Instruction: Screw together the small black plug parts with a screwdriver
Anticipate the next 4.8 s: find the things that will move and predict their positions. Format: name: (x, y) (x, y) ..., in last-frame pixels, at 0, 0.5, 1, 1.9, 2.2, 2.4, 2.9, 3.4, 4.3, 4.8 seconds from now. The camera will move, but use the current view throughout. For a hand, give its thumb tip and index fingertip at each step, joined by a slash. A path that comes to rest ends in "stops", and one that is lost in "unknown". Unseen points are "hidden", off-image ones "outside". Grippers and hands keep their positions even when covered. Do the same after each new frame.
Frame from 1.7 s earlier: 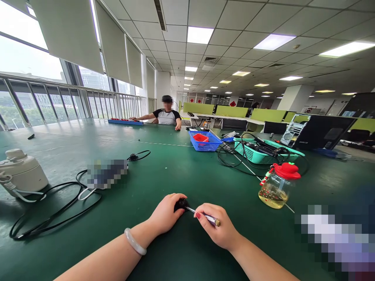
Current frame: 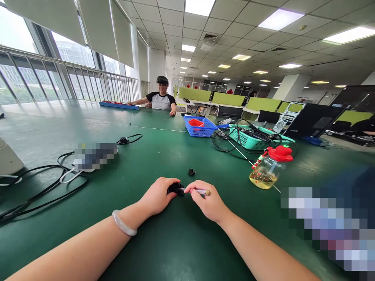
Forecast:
silver screwdriver with gold cap: (195, 191) (198, 188) (200, 185) (200, 191) (192, 199) (191, 198) (199, 188) (208, 173) (194, 183) (203, 177)
small black plug insert: (192, 172) (192, 172) (192, 172) (192, 172) (192, 172) (192, 172) (192, 172) (192, 172) (176, 180) hidden
left hand: (175, 193)/(181, 182) (175, 192)/(180, 182) (174, 192)/(180, 183) (174, 193)/(179, 182) (176, 195)/(180, 183) (177, 195)/(180, 183) (177, 194)/(181, 183) (167, 183)/(173, 176) (164, 184)/(169, 173) (176, 188)/(177, 186)
right hand: (192, 189)/(185, 194) (195, 187)/(194, 190) (199, 183)/(198, 185) (196, 191)/(195, 195) (189, 199)/(186, 202) (188, 198)/(186, 202) (195, 186)/(194, 191) (206, 173)/(205, 174) (196, 180)/(192, 183) (210, 168)/(206, 176)

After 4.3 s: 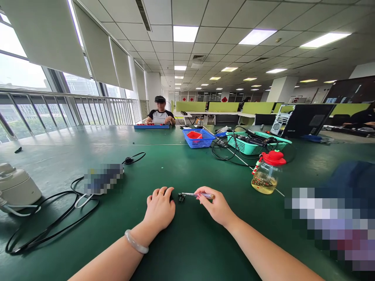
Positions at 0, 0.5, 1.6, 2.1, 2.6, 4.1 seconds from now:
silver screwdriver with gold cap: (197, 195) (206, 189) (209, 185) stops
black plug housing: (182, 199) (178, 202) hidden (82, 231) (82, 231) hidden
left hand: (171, 199)/(174, 188) (182, 202)/(183, 200) unknown
right hand: (199, 192)/(196, 196) (211, 179)/(209, 187) (212, 177)/(211, 184) stops

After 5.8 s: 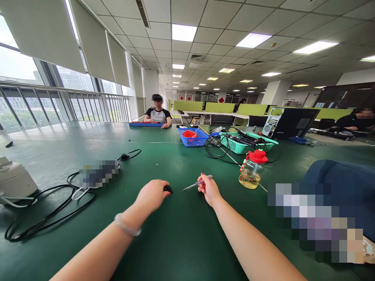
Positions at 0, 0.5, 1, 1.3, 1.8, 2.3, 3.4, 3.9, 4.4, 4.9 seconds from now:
silver screwdriver with gold cap: (198, 183) (197, 186) (189, 196) (187, 204) (184, 209) (186, 207) (187, 207) (187, 206) (186, 204) (187, 203)
black plug housing: (168, 190) (178, 191) stops
left hand: (167, 192)/(169, 189) (179, 194)/(181, 183) (174, 193)/(177, 185) stops
right hand: (200, 172)/(200, 181) (199, 174)/(199, 184) (186, 197)/(185, 200) (183, 204)/(182, 205) (183, 209)/(181, 211) (184, 208)/(182, 210) (182, 207)/(186, 211) (182, 208)/(181, 206) (183, 202)/(182, 204) (183, 202)/(182, 203)

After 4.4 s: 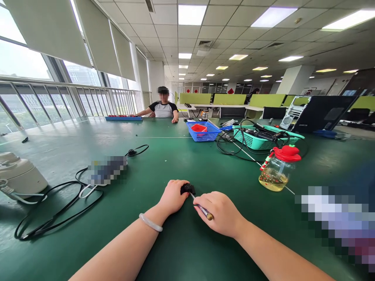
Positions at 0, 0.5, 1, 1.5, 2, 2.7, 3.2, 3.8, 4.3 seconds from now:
silver screwdriver with gold cap: (202, 208) (203, 206) (201, 208) (201, 207) (201, 206) (201, 205) (203, 206) (204, 204) (211, 187)
right hand: (198, 205)/(196, 207) (198, 206)/(196, 206) (198, 208)/(196, 208) (197, 205)/(196, 208) (197, 205)/(194, 206) (198, 205)/(197, 209) (199, 203)/(199, 207) (201, 203)/(200, 206) (207, 184)/(208, 189)

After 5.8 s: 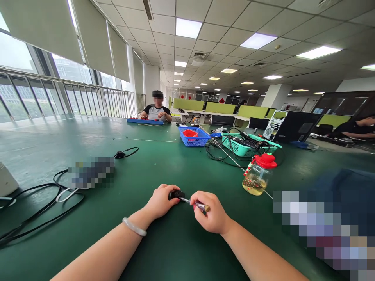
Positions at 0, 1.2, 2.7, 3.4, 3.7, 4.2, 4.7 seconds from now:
silver screwdriver with gold cap: (195, 204) (197, 193) (198, 192) (198, 191) (194, 196) (191, 203) (190, 205)
left hand: (177, 199)/(180, 191) (177, 199)/(179, 189) (177, 203)/(183, 190) (181, 205)/(183, 188) (182, 207)/(185, 191) (186, 209)/(186, 194) (186, 208)/(185, 194)
right hand: (196, 206)/(193, 207) (197, 195)/(194, 196) (197, 188)/(196, 192) (198, 187)/(198, 190) (195, 195)/(194, 199) (190, 203)/(190, 206) (189, 204)/(189, 208)

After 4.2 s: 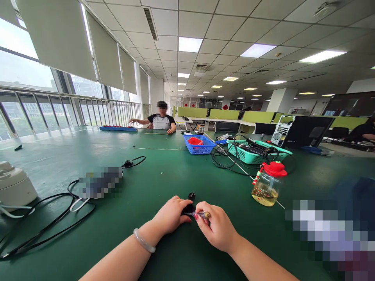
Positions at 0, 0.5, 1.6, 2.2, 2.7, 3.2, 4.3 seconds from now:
silver screwdriver with gold cap: (199, 215) (199, 217) (202, 208) (203, 206) (215, 196) (217, 191) (212, 195)
black plug housing: (188, 210) (188, 210) (188, 210) (188, 211) (189, 201) (188, 211) (188, 209)
left hand: (194, 220)/(193, 204) (194, 219)/(193, 204) (190, 219)/(193, 205) (190, 218)/(194, 207) (189, 206)/(193, 192) (181, 199)/(183, 201) (191, 211)/(192, 207)
right hand: (198, 214)/(199, 218) (197, 215)/(197, 220) (202, 208)/(201, 212) (201, 204)/(201, 209) (221, 192)/(218, 194) (220, 187)/(218, 189) (216, 188)/(215, 192)

